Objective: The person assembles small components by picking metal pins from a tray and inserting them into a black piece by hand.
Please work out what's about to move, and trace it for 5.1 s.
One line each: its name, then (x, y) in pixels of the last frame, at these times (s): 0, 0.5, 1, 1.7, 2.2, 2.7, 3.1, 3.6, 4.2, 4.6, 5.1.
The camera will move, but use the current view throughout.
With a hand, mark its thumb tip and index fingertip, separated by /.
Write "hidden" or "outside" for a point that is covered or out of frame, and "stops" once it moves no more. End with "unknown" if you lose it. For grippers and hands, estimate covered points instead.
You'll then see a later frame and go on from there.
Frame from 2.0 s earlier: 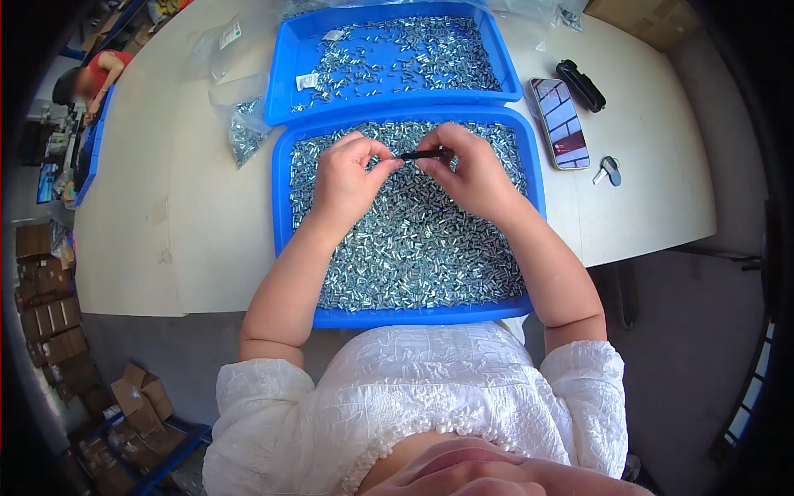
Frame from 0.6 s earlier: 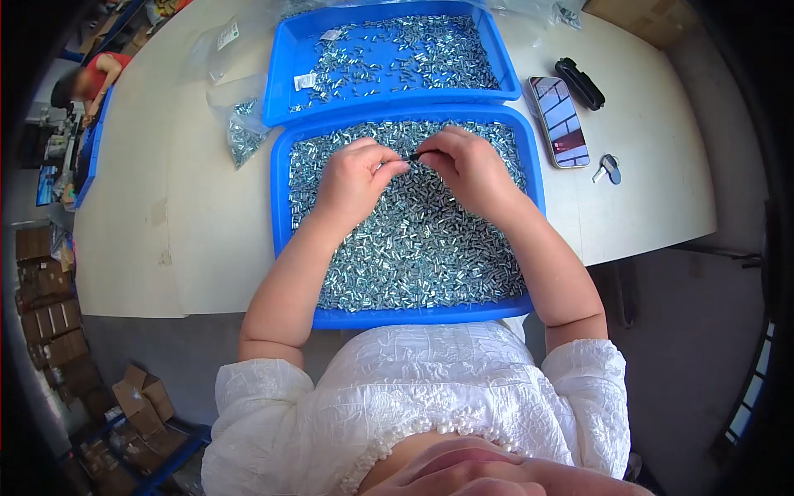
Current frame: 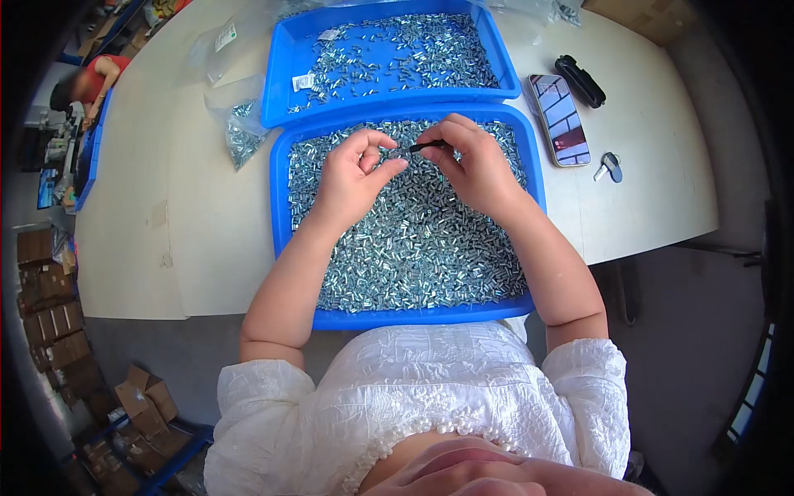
left hand: (403, 161)/(394, 153) (401, 160)/(391, 152) (378, 142)/(385, 137) (380, 141)/(395, 143) (391, 148)/(401, 147) (393, 152)/(400, 144) (389, 144)/(397, 141) (377, 137)/(391, 140) (400, 157)/(398, 155) (402, 159)/(397, 159) (404, 164)/(399, 161)

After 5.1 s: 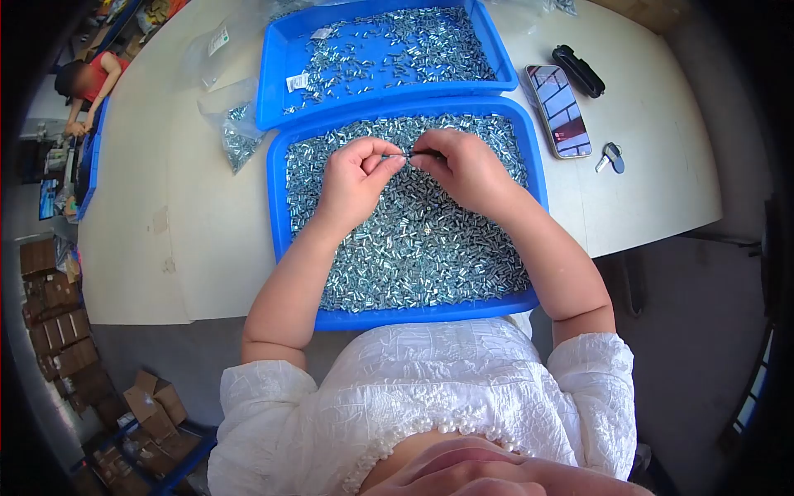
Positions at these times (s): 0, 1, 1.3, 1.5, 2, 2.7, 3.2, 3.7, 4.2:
slim black clip-like piece: (426, 154) (426, 153) (428, 152) (428, 152) (429, 152) (430, 150) (417, 149) (434, 144) (420, 133)

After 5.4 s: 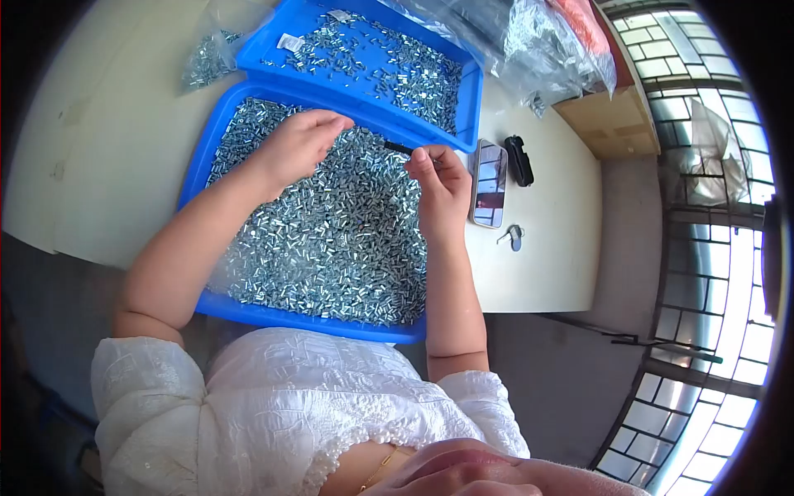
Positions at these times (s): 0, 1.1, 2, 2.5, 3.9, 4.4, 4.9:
slim black clip-like piece: (402, 149) (388, 156) (387, 157) (380, 169) (381, 156) (385, 164) (370, 169)
left hand: (343, 135)/(350, 135) (352, 139)/(353, 146) (354, 133)/(354, 141) (354, 155)/(352, 156) (358, 146)/(357, 145) (360, 159)/(353, 158) (360, 160)/(354, 159)
right hand: (414, 151)/(410, 156) (393, 161)/(399, 159) (398, 160)/(398, 179) (378, 177)/(380, 167) (407, 150)/(391, 171) (374, 169)/(376, 162) (364, 180)/(370, 173)

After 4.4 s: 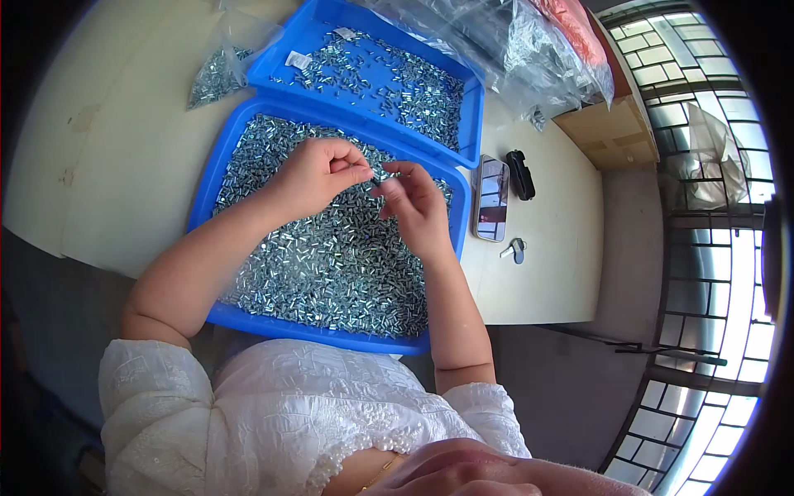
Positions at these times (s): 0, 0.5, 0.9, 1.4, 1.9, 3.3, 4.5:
left hand: (367, 176)/(361, 175) (368, 177)/(361, 176) (366, 179)/(360, 174) (364, 179)/(359, 177) (363, 178)/(352, 182) (367, 188)/(362, 175) (352, 151)/(359, 152)
right hand: (381, 185)/(382, 179) (371, 197)/(377, 189) (372, 193)/(378, 190) (389, 188)/(388, 187) (387, 196)/(390, 188) (387, 191)/(392, 183) (393, 194)/(400, 184)

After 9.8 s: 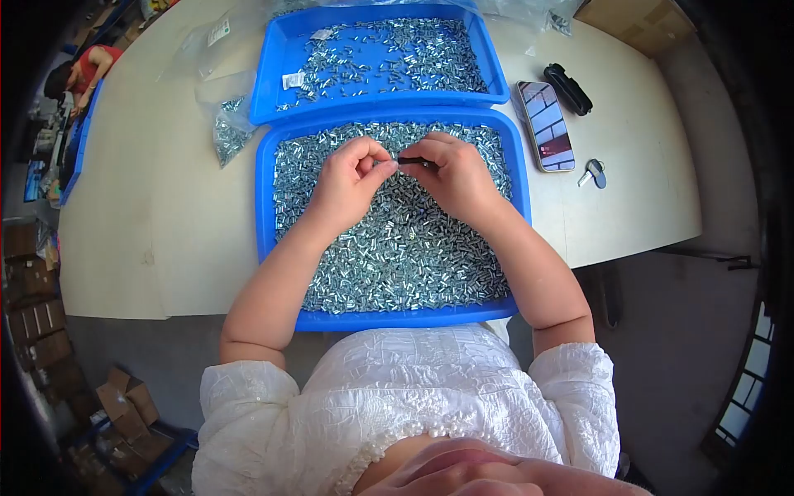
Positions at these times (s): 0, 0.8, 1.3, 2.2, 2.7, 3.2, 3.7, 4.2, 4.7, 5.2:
slim black clip-like piece: (416, 161) (418, 158) (417, 155) (414, 140) (414, 141) (413, 140) (430, 126) (424, 133) (423, 135) (409, 146)
left hand: (394, 166)/(385, 160) (390, 165)/(384, 157) (393, 167)/(388, 158) (389, 160)/(389, 144) (388, 162)/(388, 145) (388, 157)/(385, 148) (358, 154)/(375, 132) (363, 144)/(375, 133) (380, 154)/(378, 152) (387, 165)/(384, 154)
right hand: (410, 169)/(408, 156) (413, 166)/(411, 155) (410, 167)/(411, 153) (424, 138)/(425, 133) (431, 124)/(430, 143) (424, 132)/(425, 140) (443, 123)/(439, 121) (435, 128)/(434, 127) (432, 131)/(432, 130) (416, 147)/(414, 137)

